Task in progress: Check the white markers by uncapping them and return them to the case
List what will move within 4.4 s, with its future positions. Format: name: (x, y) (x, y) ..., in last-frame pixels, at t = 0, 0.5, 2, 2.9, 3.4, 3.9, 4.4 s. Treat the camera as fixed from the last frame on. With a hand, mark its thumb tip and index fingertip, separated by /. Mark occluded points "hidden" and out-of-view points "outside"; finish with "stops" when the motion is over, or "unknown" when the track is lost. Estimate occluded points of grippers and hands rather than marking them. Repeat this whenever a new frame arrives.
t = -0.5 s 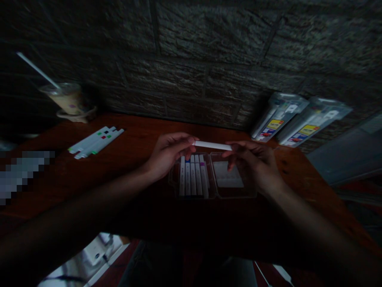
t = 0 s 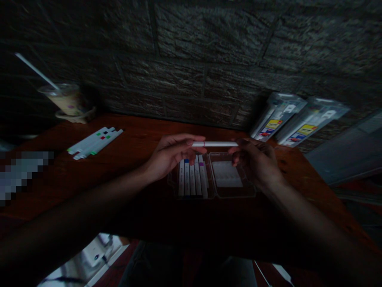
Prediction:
white marker with pink end: (217, 144) (219, 145) (211, 164) (207, 150) (206, 147) (206, 147) (211, 143)
left hand: (196, 143)/(206, 138) (198, 144)/(208, 138) (209, 165)/(210, 164) (195, 142)/(199, 145) (191, 139)/(195, 141) (190, 138)/(194, 140) (190, 136)/(200, 138)
right hand: (236, 139)/(234, 143) (235, 141)/(234, 145) (211, 169)/(211, 166) (219, 157)/(218, 153) (225, 152)/(219, 149) (224, 151)/(219, 149) (231, 142)/(228, 145)

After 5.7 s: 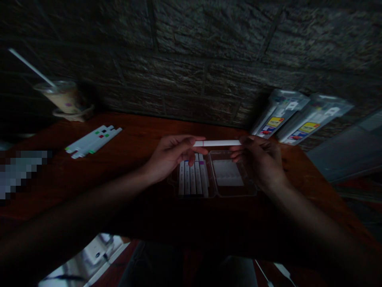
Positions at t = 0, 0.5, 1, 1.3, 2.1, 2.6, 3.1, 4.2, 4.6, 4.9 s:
white marker with pink end: (220, 143) (219, 145) (215, 149) (213, 160) (212, 162) (211, 156) (206, 148) (215, 143) stops
left hand: (197, 140)/(206, 139) (202, 146)/(206, 142) (204, 150)/(205, 146) (210, 163)/(211, 160) (212, 166)/(216, 163) (205, 150)/(210, 152) (193, 139)/(196, 142) (194, 138)/(206, 138) (193, 140)/(209, 138) (195, 140)/(210, 137)
right hand: (238, 137)/(237, 141) (239, 137)/(237, 143) (224, 149)/(226, 149) (214, 165)/(213, 159) (213, 167)/(214, 162) (217, 160)/(216, 157) (223, 154)/(219, 148) (236, 138)/(232, 144) (235, 137)/(236, 143) (235, 140)/(235, 142)

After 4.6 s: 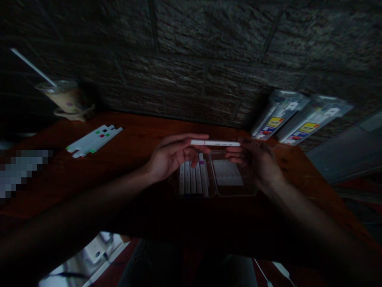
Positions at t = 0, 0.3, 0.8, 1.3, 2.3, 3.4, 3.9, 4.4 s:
white marker with pink end: (217, 143) (218, 144) (219, 145) (216, 149) (212, 159) (211, 154) (206, 149) (206, 147)
left hand: (194, 140)/(209, 138) (196, 140)/(210, 137) (199, 142)/(207, 139) (202, 147)/(205, 143) (211, 161)/(203, 159) (207, 153)/(209, 153) (203, 146)/(202, 149) (199, 143)/(199, 147)
right hand: (235, 138)/(236, 143) (235, 140)/(235, 142) (235, 139)/(235, 144) (229, 144)/(230, 148) (216, 162)/(218, 157) (218, 157)/(221, 154) (225, 150)/(222, 152) (227, 151)/(221, 145)

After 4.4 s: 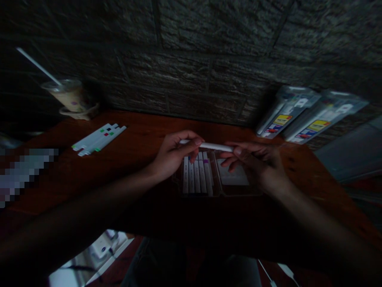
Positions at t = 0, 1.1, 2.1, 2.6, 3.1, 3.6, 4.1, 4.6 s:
white marker with pink end: (211, 146) (222, 142) (225, 141) (223, 145) (221, 153) (218, 161) (216, 158) (211, 148)
left hand: (203, 141)/(203, 145) (205, 139)/(209, 138) (207, 141)/(214, 137) (209, 147)/(210, 144) (211, 154)/(211, 153) (216, 165)/(215, 165) (213, 156)/(217, 157) (203, 143)/(207, 145)
right hand: (233, 150)/(226, 144) (242, 137)/(240, 142) (242, 136)/(244, 141) (241, 137)/(242, 143) (223, 155)/(226, 153) (216, 166)/(221, 165) (221, 160)/(222, 159) (230, 152)/(228, 149)

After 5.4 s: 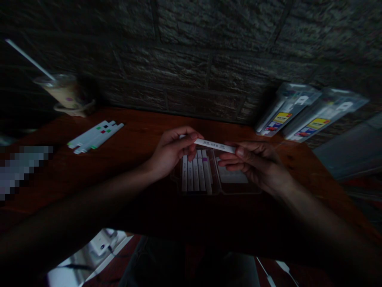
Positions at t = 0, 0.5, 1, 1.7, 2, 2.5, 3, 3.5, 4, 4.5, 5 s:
white marker with pink end: (210, 144) (210, 142) (211, 151) (217, 156) (220, 158) (221, 158) (221, 160) (219, 163) stops
left hand: (200, 137)/(203, 140) (199, 135)/(200, 138) (206, 141)/(204, 144) (213, 155)/(211, 133) (213, 156)/(213, 132) (210, 151)/(211, 137) (209, 150)/(212, 140) (208, 151)/(212, 141) (209, 151)/(212, 142) (209, 152)/(212, 142) (210, 156)/(212, 145)
right hand: (233, 151)/(226, 146) (236, 145)/(224, 143) (231, 148)/(221, 148) (217, 169)/(212, 148) (219, 171)/(222, 127) (219, 167)/(222, 128) (219, 163)/(220, 131) (217, 163)/(217, 134) (218, 164)/(217, 136) (217, 164)/(217, 135) (215, 166)/(215, 138)

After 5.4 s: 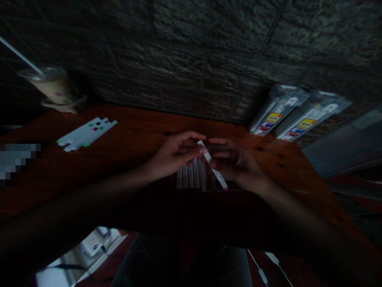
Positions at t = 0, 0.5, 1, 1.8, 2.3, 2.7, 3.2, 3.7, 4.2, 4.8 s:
white marker with pink end: (213, 164) (212, 159) (211, 154) (207, 136) (207, 154) (207, 156) (215, 173) (215, 173) (216, 170) (215, 166)
left hand: (207, 150)/(208, 141) (204, 152)/(203, 152) (204, 151)/(204, 150) (194, 133)/(195, 133) (205, 142)/(204, 140) (211, 160)/(211, 158) (211, 173)/(225, 165) (212, 173)/(225, 165) (211, 172)/(222, 163) (215, 172)/(221, 162)
right hand: (209, 165)/(208, 142) (210, 163)/(206, 155) (211, 160)/(211, 154) (231, 139)/(222, 134) (212, 162)/(211, 159) (209, 170)/(205, 162) (215, 164)/(206, 158) (214, 165)/(206, 160) (212, 168)/(206, 160) (213, 171)/(207, 161)

